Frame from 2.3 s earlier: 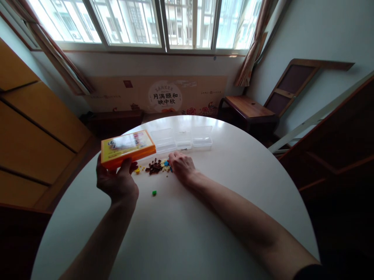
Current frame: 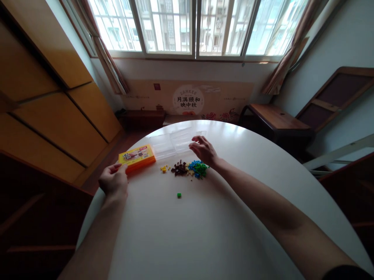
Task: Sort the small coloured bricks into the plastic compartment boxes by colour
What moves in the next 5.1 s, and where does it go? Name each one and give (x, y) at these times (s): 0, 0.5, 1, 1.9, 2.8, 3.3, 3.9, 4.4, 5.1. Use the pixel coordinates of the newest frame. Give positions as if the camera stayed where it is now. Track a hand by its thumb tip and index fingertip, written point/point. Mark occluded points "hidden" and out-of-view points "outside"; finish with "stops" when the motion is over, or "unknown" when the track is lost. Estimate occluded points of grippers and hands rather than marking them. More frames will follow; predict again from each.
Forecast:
clear plastic box with small dark mark: (198, 143) (196, 142) (192, 137) (197, 134) stops
right hand: (192, 147)/(190, 148) (199, 146)/(198, 144) (198, 139)/(195, 138) (198, 175)/(193, 160) (194, 178)/(196, 157) (189, 173)/(191, 153) (195, 174)/(193, 160) (206, 182)/(201, 182) (252, 177)/(238, 174)

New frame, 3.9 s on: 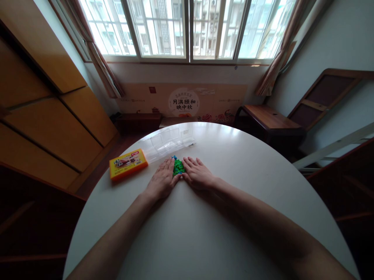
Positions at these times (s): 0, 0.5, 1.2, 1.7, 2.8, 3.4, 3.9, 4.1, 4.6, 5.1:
pile of small coloured bricks: (178, 167) (176, 169) (176, 169) (176, 169) (176, 169) (180, 162) (201, 183) (207, 185) (200, 189) (201, 188)
left hand: (180, 175)/(174, 160) (175, 182)/(171, 180) (157, 175)/(158, 173) outside/(226, 215) (175, 183)/(164, 171) (183, 169)/(178, 154) (209, 194)/(204, 170) (215, 197)/(211, 172) (205, 206)/(198, 176) (202, 194)/(198, 170)
right hand: (182, 175)/(182, 162) (191, 182)/(188, 182) (230, 176)/(220, 174) outside/(247, 209) (223, 216)/(218, 191) (175, 172)/(179, 148) (200, 198)/(199, 169) (218, 209)/(213, 172) (207, 210)/(205, 172) (206, 196)/(201, 172)

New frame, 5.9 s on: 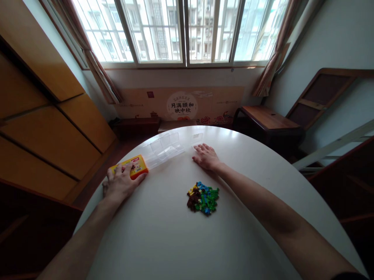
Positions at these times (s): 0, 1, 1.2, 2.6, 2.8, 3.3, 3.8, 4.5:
orange plastic box with picture lid: (130, 168) (154, 159) (163, 159) (184, 150) (183, 152) (184, 155) stops
clear plastic box with small dark mark: (197, 145) (211, 141) (224, 146) (253, 148) (253, 148) (253, 148) (253, 148) (249, 148)
clear plastic box: hidden (189, 150) (200, 153) (224, 149) (224, 149) (208, 157) (163, 144) hidden
clear plastic box: (172, 145) (172, 145) (206, 142) hidden hidden hidden (226, 151) (229, 150)
clear plastic box: (154, 153) (175, 149) (188, 150) (209, 152) stops
left hand: (146, 171)/(132, 163) (176, 165)/(172, 156) (184, 168)/(181, 158) (175, 137)/(173, 137) (177, 140)/(172, 140) (206, 169)/(203, 154) (162, 153)/(152, 136) unknown
right hand: (194, 158)/(195, 147) (201, 152)/(202, 145) (212, 159)/(212, 151) (231, 159)/(228, 159) (232, 158)/(230, 157) (217, 172)/(216, 173) (234, 159)/(231, 150) (247, 151)/(243, 142)

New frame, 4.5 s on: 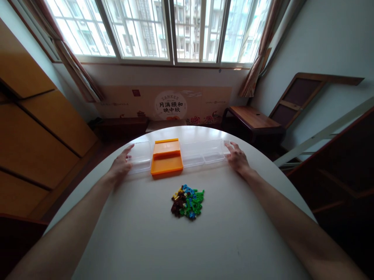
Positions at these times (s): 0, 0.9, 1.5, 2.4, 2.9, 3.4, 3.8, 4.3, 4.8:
right hand: (229, 154)/(226, 144) (188, 208)/(182, 198) (192, 211)/(185, 203) (191, 211)/(184, 210) (190, 206)/(185, 208) (223, 159)/(221, 159) (236, 152)/(233, 151) (209, 178)/(206, 175) (203, 193)/(200, 191)

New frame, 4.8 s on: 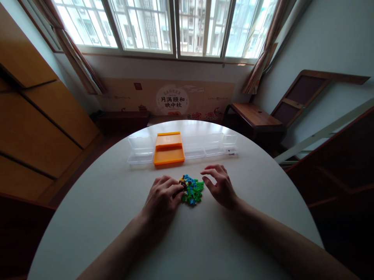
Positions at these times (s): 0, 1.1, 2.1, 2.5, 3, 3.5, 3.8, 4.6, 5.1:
left hand: (182, 191)/(184, 189) (186, 186)/(185, 186) (173, 179)/(174, 180) (169, 187)/(177, 183) (170, 189)/(177, 190) (173, 189)/(176, 190) (174, 186)/(175, 188) (185, 189)/(185, 191) (189, 192)/(186, 196)
right hand: (205, 177)/(201, 175) (196, 185)/(194, 184) (233, 147)/(234, 144) (216, 162)/(215, 158) (207, 171)/(205, 168) (206, 173)/(203, 171) (202, 177)/(199, 176) (191, 192)/(187, 191) (191, 189)/(190, 192)

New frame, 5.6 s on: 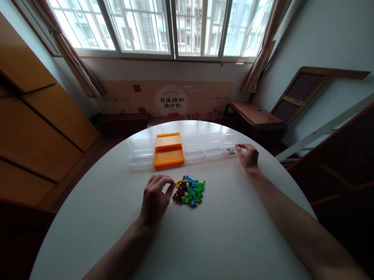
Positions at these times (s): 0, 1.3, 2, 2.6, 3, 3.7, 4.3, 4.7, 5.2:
left hand: (173, 182)/(173, 187) (178, 189)/(179, 191) (182, 193)/(182, 193) (184, 195)/(177, 188) (181, 195)/(180, 180) (167, 187)/(176, 181) (171, 200)/(175, 198) (174, 197)/(176, 198) (175, 192)/(177, 193)
right hand: (237, 145)/(236, 146) (203, 177)/(199, 178) (189, 193)/(181, 194) (188, 194)/(184, 194) (218, 156)/(215, 156) (235, 152)/(232, 150) (217, 164)/(214, 164) (215, 166)/(212, 166) (209, 172)/(205, 172)

